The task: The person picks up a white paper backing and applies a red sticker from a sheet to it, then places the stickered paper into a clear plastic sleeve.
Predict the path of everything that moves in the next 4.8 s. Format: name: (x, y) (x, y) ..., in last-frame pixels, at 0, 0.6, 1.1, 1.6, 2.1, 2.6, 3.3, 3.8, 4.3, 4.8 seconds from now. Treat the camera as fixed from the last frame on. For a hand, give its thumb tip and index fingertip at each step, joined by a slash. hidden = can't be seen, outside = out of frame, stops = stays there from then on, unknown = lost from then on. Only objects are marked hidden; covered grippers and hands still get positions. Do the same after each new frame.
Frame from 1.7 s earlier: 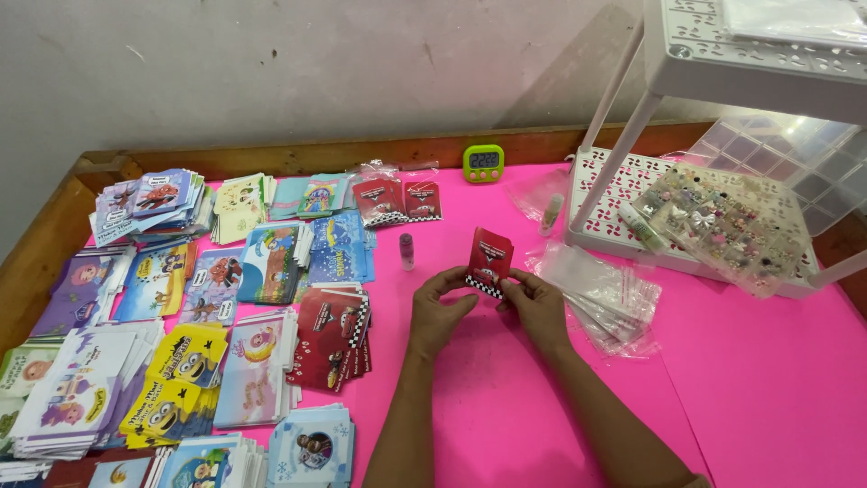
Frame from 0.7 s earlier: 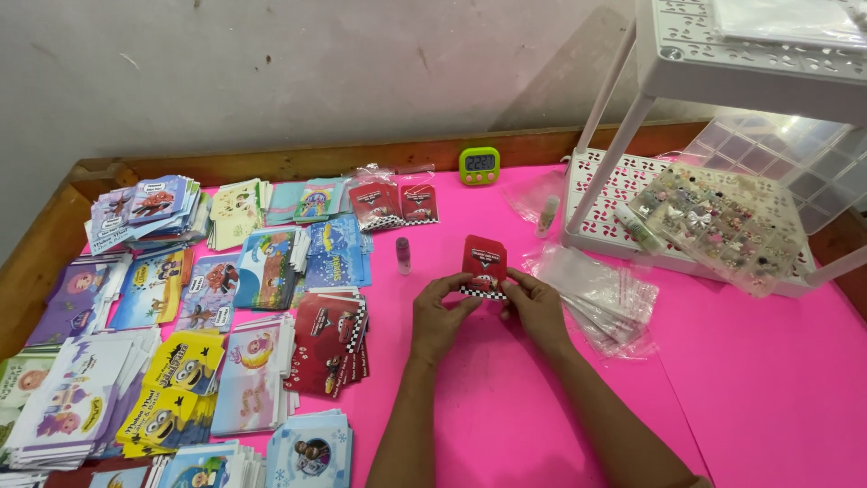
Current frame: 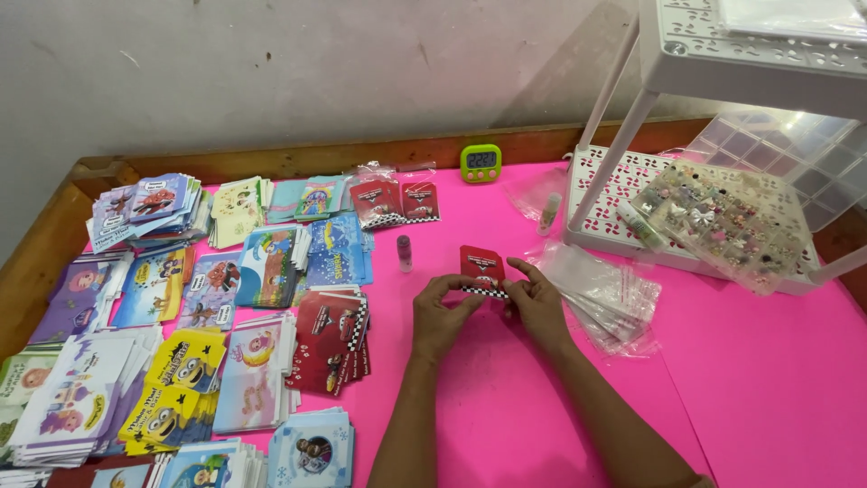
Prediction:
stack of red Cars envelopes: (482, 272) (481, 273) (488, 269) (487, 267) (488, 268) (494, 270) (495, 271) (485, 273) (480, 275) (474, 288)
left hand: (487, 299)/(475, 283) (492, 301)/(471, 290) (490, 300)/(474, 289) (459, 282)/(459, 276) (461, 281)/(462, 278) (463, 284)/(464, 278) (453, 279)/(464, 280) (454, 279)/(453, 267) (459, 278)/(461, 271) (450, 274)/(459, 279)
right hand: (503, 285)/(504, 262) (502, 287)/(503, 265) (508, 284)/(511, 259) (493, 296)/(503, 266) (486, 290)/(497, 265) (484, 292)/(499, 266) (487, 291)/(503, 267) (488, 290)/(497, 264) (487, 291)/(495, 263) (490, 286)/(490, 279)

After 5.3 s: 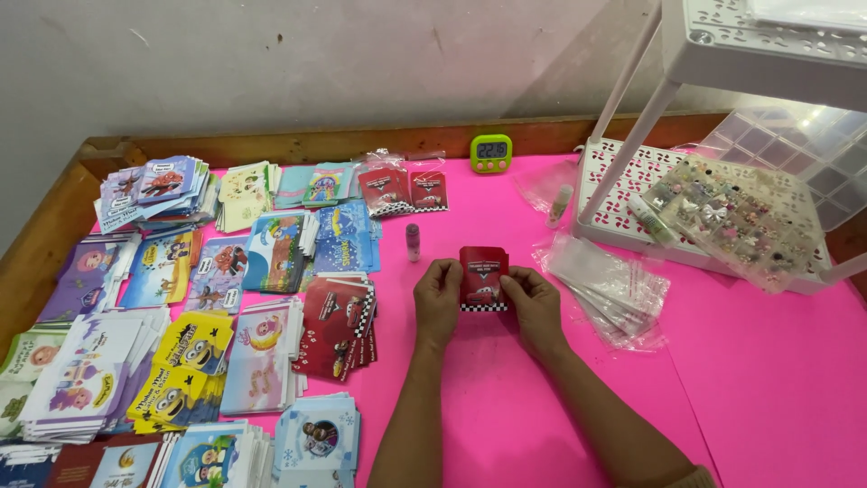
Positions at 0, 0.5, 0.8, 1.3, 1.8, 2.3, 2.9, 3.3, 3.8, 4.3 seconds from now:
stack of red Cars envelopes: (482, 279) (484, 268) (484, 266) (474, 264) (473, 264) (473, 264) (473, 266) (465, 266) (473, 261) (459, 246)
clear plastic sleeve: hidden hidden hidden hidden hidden (581, 278) (480, 269) (474, 293) (490, 304) (490, 316)
left hand: (461, 264)/(469, 273) (472, 271)/(470, 261) (477, 278)/(460, 254) (466, 281)/(471, 279) (465, 282)/(470, 278) (463, 283)/(470, 278) (464, 266)/(473, 268) (458, 268)/(464, 273) (467, 273)/(469, 273) (452, 265)/(455, 244)
right hand: (498, 278)/(497, 271) (498, 281)/(506, 260) (500, 279)/(506, 263) (551, 278)/(556, 245) (558, 294)/(557, 249) (555, 273)/(550, 251) (497, 288)/(490, 293) (508, 294)/(498, 278) (495, 286)/(496, 268) (485, 296)/(492, 274)

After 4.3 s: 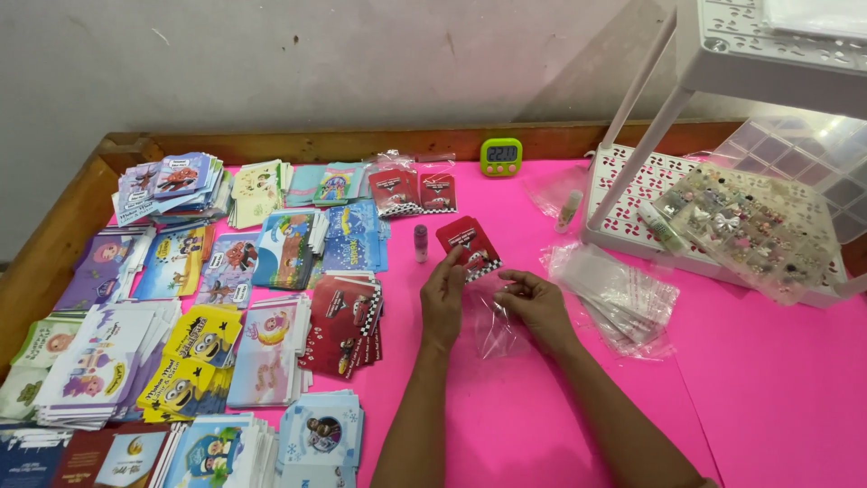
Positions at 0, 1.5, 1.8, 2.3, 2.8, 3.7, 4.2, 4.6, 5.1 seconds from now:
left hand: (461, 266)/(464, 246) (477, 277)/(457, 241) (479, 278)/(458, 241) (476, 275)/(459, 243) (488, 280)/(466, 243) (475, 277)/(462, 254) (482, 269)/(477, 248) stops
right hand: (493, 299)/(501, 277) (507, 285)/(502, 272) (496, 291)/(496, 274) (528, 269)/(505, 269) (493, 291)/(481, 285) (505, 289)/(498, 278) (500, 287)/(505, 287) (496, 286)/(501, 284) (498, 286)/(503, 280)

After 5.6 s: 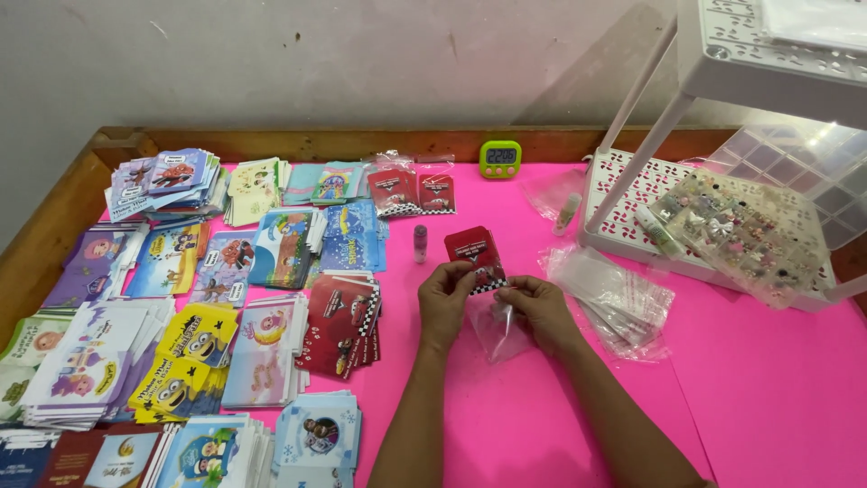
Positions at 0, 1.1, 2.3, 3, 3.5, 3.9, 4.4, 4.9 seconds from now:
stack of red Cars envelopes: (475, 259) (480, 276) (490, 293) (490, 288) (492, 289) (492, 295) (497, 298) (500, 308)
left hand: (476, 275)/(473, 263) (460, 274)/(454, 253) (467, 274)/(469, 268) (462, 272)/(466, 258) (463, 274)/(468, 262) (466, 276)/(471, 265) (469, 270)/(472, 256) (480, 278)/(481, 271)
right hand: (494, 291)/(497, 283) (500, 292)/(503, 284) (487, 315)/(485, 294) (489, 313)/(494, 266) (493, 310)/(499, 261) (494, 311)/(501, 257) (493, 311)/(499, 262) (496, 306)/(504, 276)

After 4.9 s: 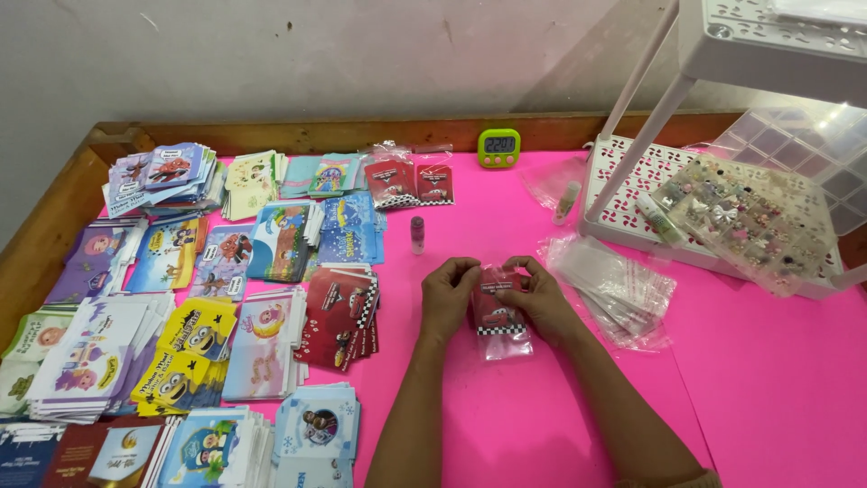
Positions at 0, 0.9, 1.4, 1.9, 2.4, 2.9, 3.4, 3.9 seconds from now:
stack of red Cars envelopes: (499, 301) (498, 315) (500, 320) (501, 324) (507, 324) (509, 326) (494, 295) (498, 263)
clear plastic sleeve: (501, 314) (498, 313) (500, 316) (501, 318) (506, 317) (507, 319) (491, 285) (500, 258)
left hand: (478, 270)/(479, 263) (478, 266)/(481, 278) (493, 278)/(492, 281) (494, 275)/(491, 285) (497, 285)/(490, 283) (499, 284)/(491, 286) (474, 265)/(459, 242) (479, 270)/(466, 244)
right hand: (494, 299)/(503, 268) (489, 297)/(493, 275) (488, 296)/(489, 280) (489, 293)/(496, 283) (495, 282)/(499, 280) (494, 285)/(499, 281) (498, 291)/(498, 268) (506, 276)/(509, 269)

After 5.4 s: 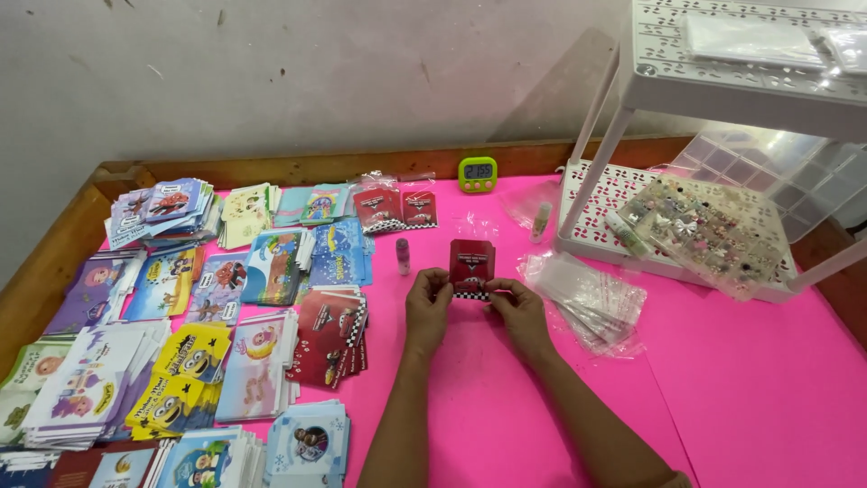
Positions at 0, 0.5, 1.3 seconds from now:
stack of red Cars envelopes: (471, 268) (471, 271) (432, 231)
clear plastic sleeve: (471, 260) (471, 265) (431, 225)
right hand: (490, 296)/(487, 285) (491, 295)/(488, 286) (453, 249)/(447, 244)

